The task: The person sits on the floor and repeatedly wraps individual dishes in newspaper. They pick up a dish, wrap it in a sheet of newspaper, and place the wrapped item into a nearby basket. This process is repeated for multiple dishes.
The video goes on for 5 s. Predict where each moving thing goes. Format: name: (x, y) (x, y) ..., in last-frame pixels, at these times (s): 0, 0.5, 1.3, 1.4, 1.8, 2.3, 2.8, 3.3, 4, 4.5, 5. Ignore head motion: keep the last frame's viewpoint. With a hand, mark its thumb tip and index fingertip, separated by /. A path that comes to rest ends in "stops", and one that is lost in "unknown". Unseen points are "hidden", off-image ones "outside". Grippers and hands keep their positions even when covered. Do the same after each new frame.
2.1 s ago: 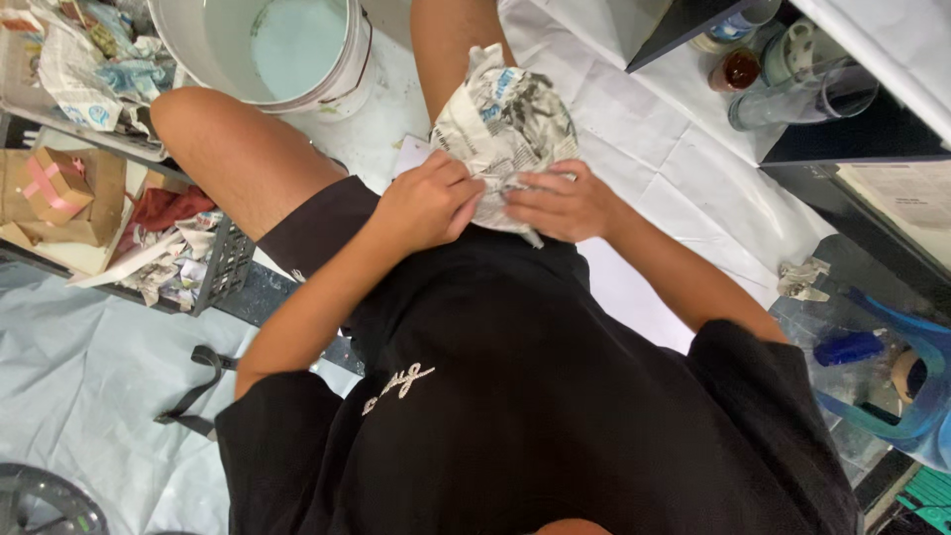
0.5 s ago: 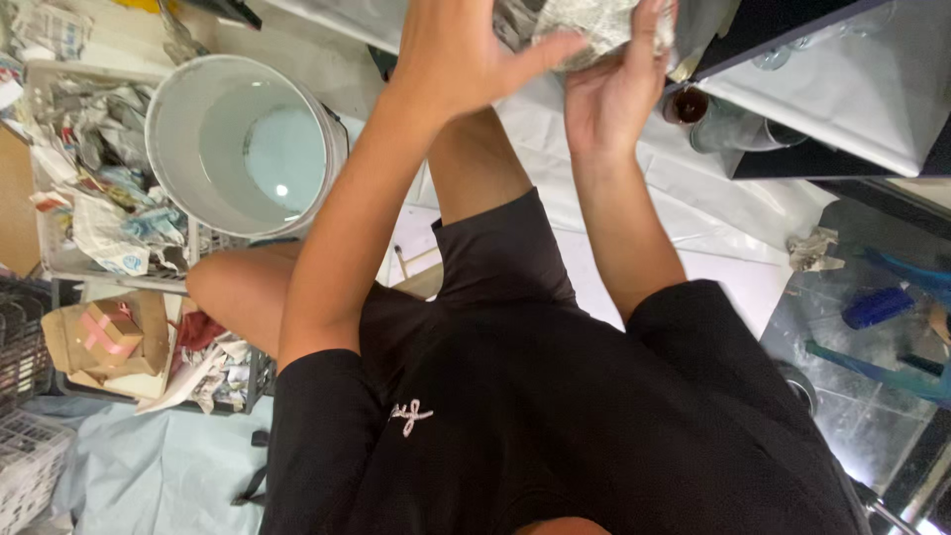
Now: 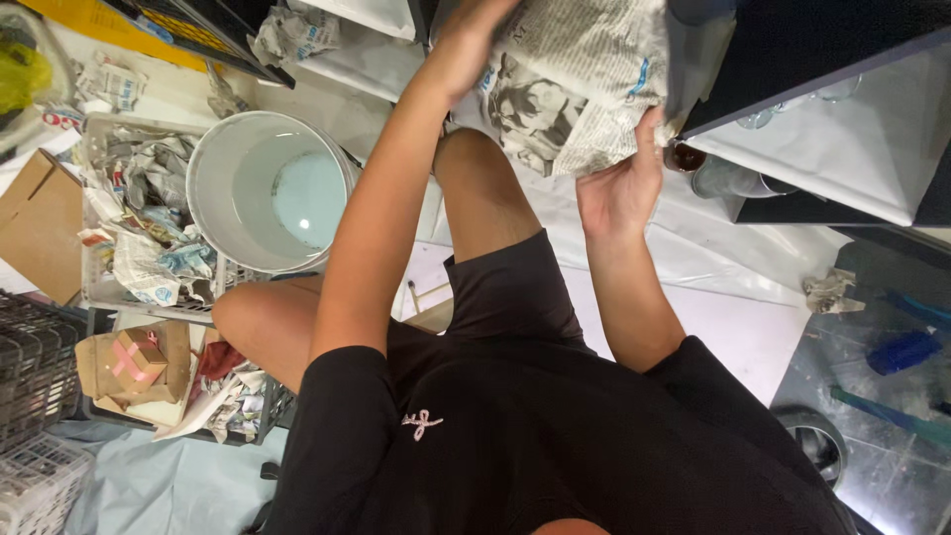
newspaper-wrapped dish: (572, 82) (615, 34) (583, 57) stops
newspaper strip with blue print: hidden hidden hidden hidden hidden hidden hidden hidden (169, 315) (351, 320) (419, 275)
left hand: outside (571, 4)/outside (557, 102)/(573, 21) (546, 132)/(559, 54) (334, 255)/(312, 228) (226, 313)/(226, 304) (275, 268)/(269, 268) (284, 271)/(271, 265) (162, 339)/(158, 328) (324, 329)/(308, 327) (398, 297)/(422, 269)
right hand: (656, 115)/(626, 81) (641, 62)/(630, 28) (556, 188)/(602, 124) (537, 201)/(582, 137) (372, 287)/(354, 246) (246, 341)/(205, 336) (225, 319)/(190, 302) (226, 332)/(194, 312) (243, 309)/(217, 296) (378, 332)/(367, 315) (477, 299)/(478, 288)

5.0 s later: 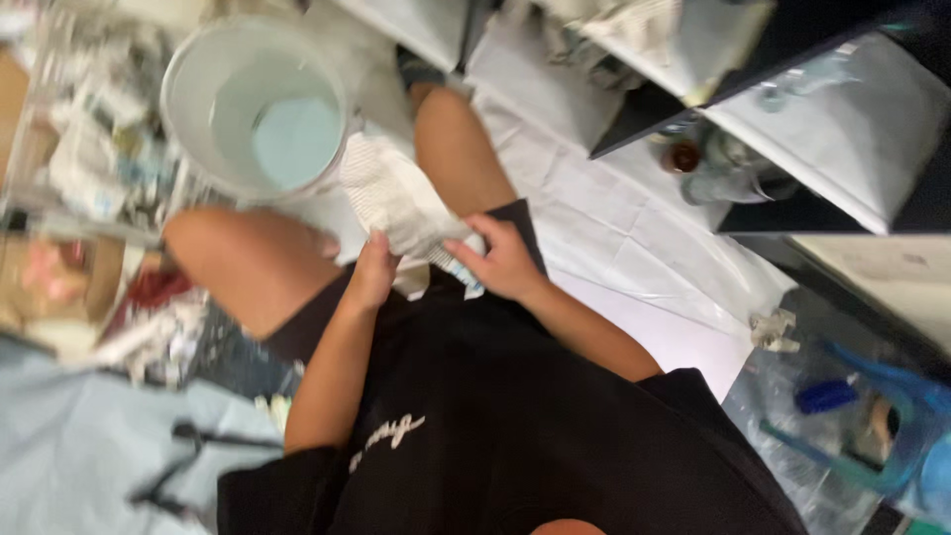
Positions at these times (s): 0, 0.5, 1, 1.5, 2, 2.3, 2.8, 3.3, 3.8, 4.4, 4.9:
newspaper strip with blue print: (404, 208) (282, 233) (103, 190) hidden hidden hidden hidden hidden hidden hidden hidden
crumpled newspaper sheet: hidden hidden hidden hidden hidden (78, 155) (74, 217) (32, 197) stops
small newspaper piece with black text: hidden hidden hidden hidden hidden hidden hidden hidden hidden (147, 186) (179, 181)
left hand: (380, 221)/(410, 201) (244, 260)/(204, 229) (119, 200)/(95, 184) unknown
right hand: (453, 249)/(456, 239) (348, 225)/(343, 218) (150, 188)/(126, 174) (156, 169)/(144, 157) (159, 189)/(140, 177) (150, 182)/(133, 170) (168, 227)/(148, 216) (150, 230)/(126, 221) (145, 202)/(119, 189) (153, 201)/(131, 189) (193, 193)/(183, 128)

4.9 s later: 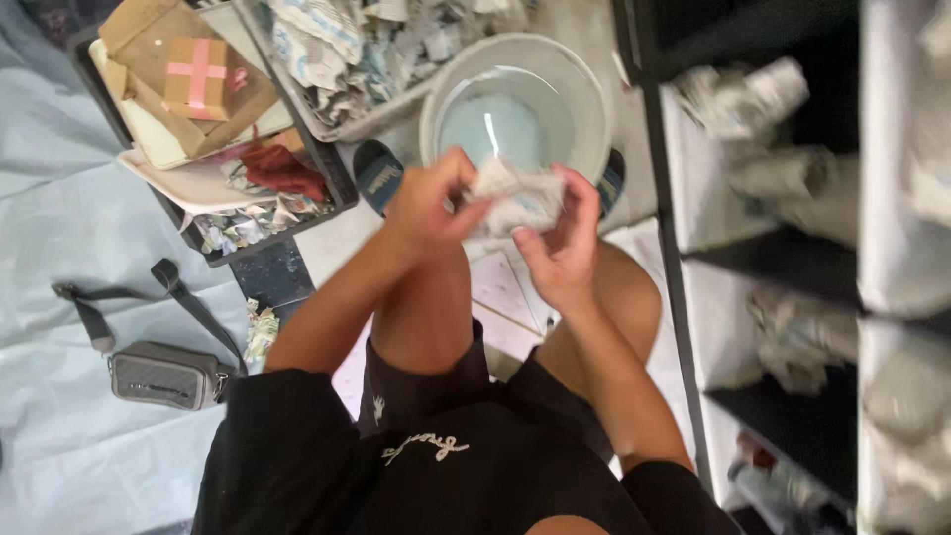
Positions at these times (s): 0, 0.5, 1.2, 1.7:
small newspaper piece with black text: (514, 201) (538, 319) (578, 303) (622, 355)
left hand: (485, 198)/(466, 187) (543, 330)/(541, 306) (511, 305)/(508, 282) (586, 370)/(609, 373)
right hand: (519, 228)/(570, 174) (538, 326)/(556, 310) (638, 330)/(634, 321) (636, 389)/(652, 378)

